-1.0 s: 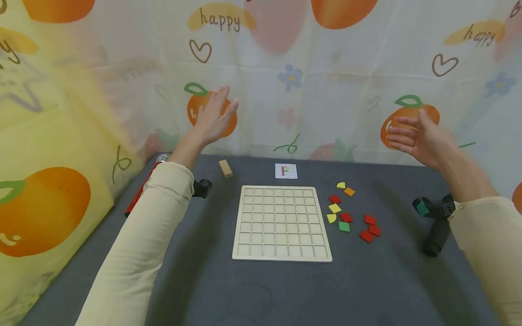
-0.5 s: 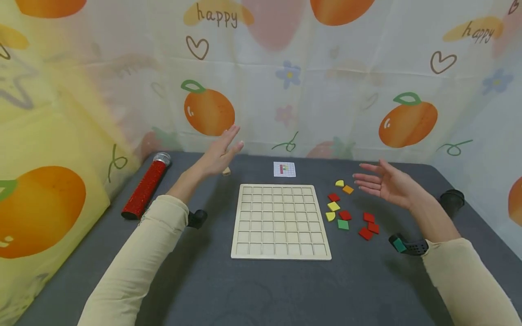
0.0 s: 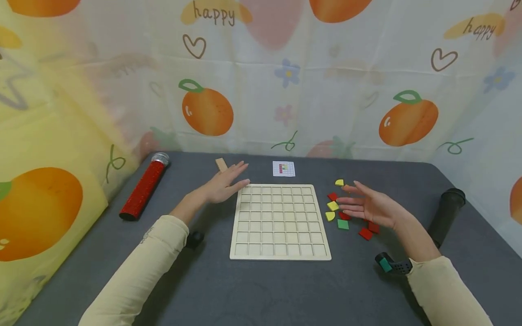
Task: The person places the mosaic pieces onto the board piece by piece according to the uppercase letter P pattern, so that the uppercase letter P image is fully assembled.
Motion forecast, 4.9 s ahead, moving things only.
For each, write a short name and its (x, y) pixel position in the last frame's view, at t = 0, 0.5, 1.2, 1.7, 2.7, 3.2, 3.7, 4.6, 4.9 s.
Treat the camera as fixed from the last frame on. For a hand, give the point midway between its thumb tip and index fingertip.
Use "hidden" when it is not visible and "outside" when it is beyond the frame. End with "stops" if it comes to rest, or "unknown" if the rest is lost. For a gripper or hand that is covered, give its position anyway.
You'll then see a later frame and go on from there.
yellow quarter-circle tile: (330, 216) (330, 216) (327, 215) (326, 216) (327, 217) (326, 216) (326, 216) (328, 196) (320, 194)
left hand: (243, 172) (245, 193) (244, 198) (243, 197) unknown
right hand: (343, 185) (335, 198) (322, 206) (319, 210) (317, 212) (316, 212) (316, 212) (322, 195) (314, 194)

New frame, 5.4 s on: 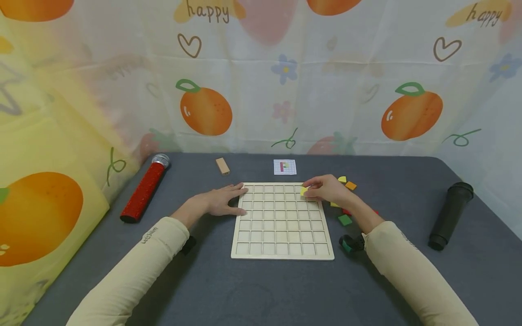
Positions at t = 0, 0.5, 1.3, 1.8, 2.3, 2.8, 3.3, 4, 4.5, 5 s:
yellow quarter-circle tile: (303, 190) (290, 195) stops
right hand: (298, 190) (286, 193) (284, 194) (283, 190) (299, 171) (332, 155) (360, 155) (348, 168) (341, 179) (341, 180)

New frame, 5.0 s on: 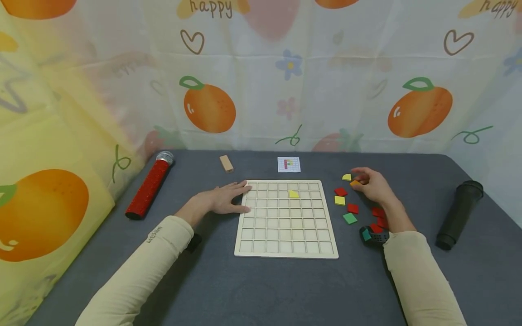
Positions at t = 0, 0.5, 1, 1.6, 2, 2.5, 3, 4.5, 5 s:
orange square tile: (355, 183) (357, 183) (354, 169) (339, 171) (329, 176) (311, 184) (298, 188) (288, 193) (287, 194)
right hand: (346, 178) (347, 179) (345, 169) (331, 169) (321, 174) (302, 182) (292, 186) (282, 190) (281, 191)

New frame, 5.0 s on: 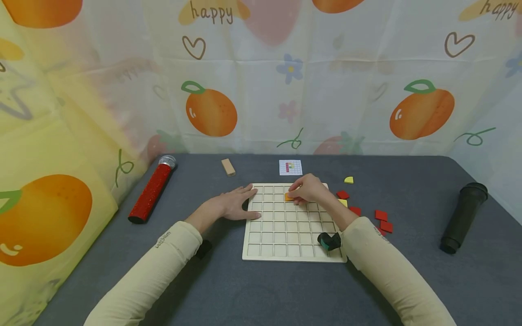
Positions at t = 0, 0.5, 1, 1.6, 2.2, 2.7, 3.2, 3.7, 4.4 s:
right hand: (283, 194) (283, 192) (303, 182) (336, 165) (354, 166) (358, 169) (358, 173) (347, 181) (331, 197)

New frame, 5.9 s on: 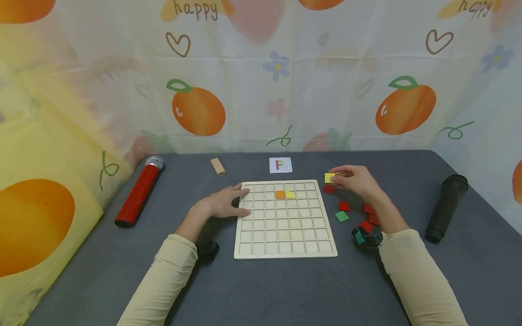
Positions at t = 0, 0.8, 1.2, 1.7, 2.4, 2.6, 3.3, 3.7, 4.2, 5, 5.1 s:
yellow square tile: (329, 178) (311, 187) (301, 197) (297, 201) (294, 202) stops
right hand: (324, 176) (306, 185) (297, 194) (293, 198) (290, 199) (290, 198) (289, 195) (291, 190) (315, 168) (336, 155) (336, 155)

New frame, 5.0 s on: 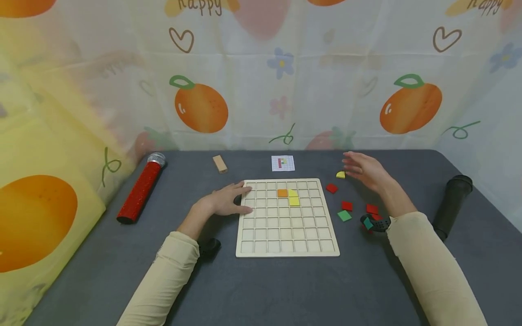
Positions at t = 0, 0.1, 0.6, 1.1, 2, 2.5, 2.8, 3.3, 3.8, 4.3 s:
yellow quarter-circle tile: (340, 175) (340, 175) (340, 175) (338, 178) (337, 178) (340, 174) (337, 172) (338, 184) (334, 181) (321, 189)
right hand: (339, 154) (340, 154) (332, 152) (329, 163) (328, 177) (332, 173) (330, 171) (330, 180) (327, 178) (315, 186)

